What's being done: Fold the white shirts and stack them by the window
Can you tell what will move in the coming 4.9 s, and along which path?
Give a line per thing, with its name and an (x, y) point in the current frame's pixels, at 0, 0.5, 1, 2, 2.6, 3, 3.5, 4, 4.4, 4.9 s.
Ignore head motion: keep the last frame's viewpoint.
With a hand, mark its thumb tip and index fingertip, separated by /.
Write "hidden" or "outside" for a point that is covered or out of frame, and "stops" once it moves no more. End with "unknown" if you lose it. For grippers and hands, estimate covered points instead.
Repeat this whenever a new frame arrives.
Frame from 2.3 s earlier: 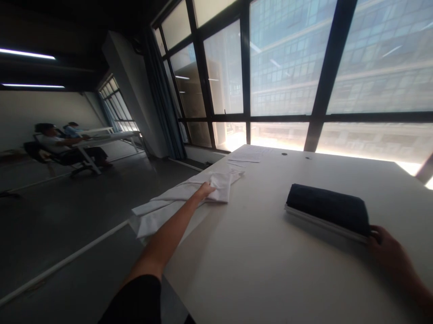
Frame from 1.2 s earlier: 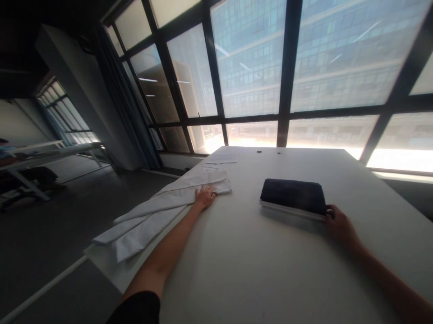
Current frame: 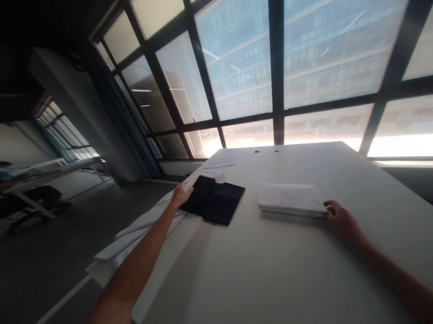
dark navy garment: (215, 200) (212, 201) (209, 204) (200, 217) stops
long white garment: (290, 196) (290, 196) (290, 196) (290, 196) (290, 195) (256, 200) (253, 202) (174, 192) (173, 204) (171, 207)
left hand: (194, 187)/(189, 183) (183, 195)/(184, 196) unknown
right hand: (327, 211)/(322, 204) (328, 212)/(325, 206) (328, 213)/(326, 207) (327, 211)/(324, 205) (325, 209)/(320, 202) (324, 211)/(318, 206) (323, 213)/(320, 211) (322, 214)/(319, 212) stops

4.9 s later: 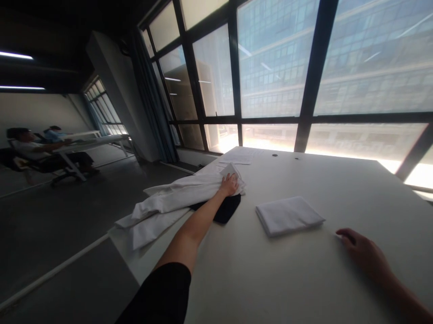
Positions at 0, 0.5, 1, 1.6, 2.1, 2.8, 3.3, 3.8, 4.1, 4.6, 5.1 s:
long white garment: (189, 192) (175, 202) stops
white shirt: (289, 215) (294, 213) (246, 190) (216, 199) (215, 196) (212, 191) stops
left hand: (238, 184)/(237, 180) (294, 235)/(292, 213) (224, 167)/(227, 167) (195, 189)/(191, 184) unknown
right hand: (343, 236)/(338, 234) (344, 236)/(338, 234) (342, 236)/(337, 234) (342, 237)/(338, 236) (342, 237)/(338, 236) (346, 232)/(337, 226) (343, 235)/(335, 223) (343, 235)/(335, 224) stops

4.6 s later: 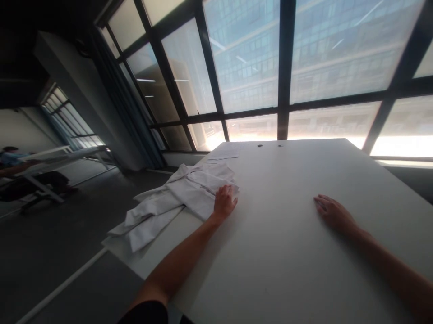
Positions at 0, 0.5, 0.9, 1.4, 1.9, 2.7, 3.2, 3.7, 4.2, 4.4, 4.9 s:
white shirt: (201, 187) (202, 187) (207, 188) (243, 203) (288, 216) (289, 220) (312, 217) (308, 218) (307, 207) (305, 196) (306, 187)
left hand: (237, 198)/(236, 188) (229, 194)/(230, 197) (237, 192)/(239, 193) (290, 216)/(292, 218) (356, 237)/(356, 240) (259, 195)/(260, 190) (273, 185)/(276, 179) (254, 176)/(256, 168) (267, 184)/(267, 180) (269, 186)/(267, 182) (275, 188)/(276, 188)
right hand: (318, 206)/(313, 199) (318, 206)/(313, 200) (317, 205)/(311, 199) (317, 202)/(311, 197) (350, 192)/(343, 189) (300, 214)/(293, 202) (327, 219)/(324, 204) (331, 220)/(327, 207) (306, 238)/(295, 221) (332, 225)/(316, 212) (334, 215)/(332, 204)

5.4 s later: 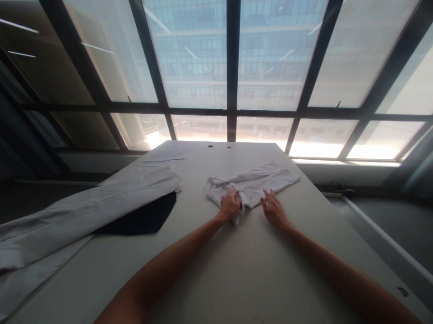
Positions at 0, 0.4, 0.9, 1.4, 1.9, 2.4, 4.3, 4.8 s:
white shirt: (252, 185) (249, 190) (252, 189) (253, 186) (253, 183) (252, 184) (263, 188) (261, 187)
left hand: (238, 199)/(239, 192) (259, 216)/(261, 211) (237, 201)/(240, 197) (241, 204)/(244, 197) (253, 210)/(254, 202) stops
right hand: (262, 199)/(263, 191) (267, 191)/(267, 184) (269, 181)/(267, 176) (268, 184)/(265, 183) (268, 189)/(265, 188) (263, 193)/(264, 188) (294, 203)/(289, 202) (274, 196)/(277, 189)

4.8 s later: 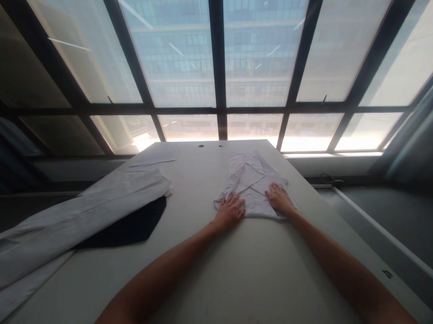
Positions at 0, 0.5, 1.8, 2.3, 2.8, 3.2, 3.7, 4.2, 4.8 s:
white shirt: (254, 184) (262, 186) (259, 188) (255, 188) (256, 190) (253, 190) stops
left hand: (244, 210)/(245, 202) (253, 218)/(254, 206) (228, 198)/(232, 189) (224, 191)/(223, 184) (230, 175)/(228, 174) (218, 178)/(217, 180) (228, 184)/(229, 179) (233, 202)/(234, 193) (241, 201)/(234, 188)
right hand: (267, 193)/(269, 185) (279, 194)/(282, 186) (275, 194)/(273, 191) (275, 194)/(273, 190) (274, 195)/(272, 191) (274, 196)/(272, 190) (273, 197)/(272, 190) (273, 196)/(272, 190) (275, 203)/(274, 194)

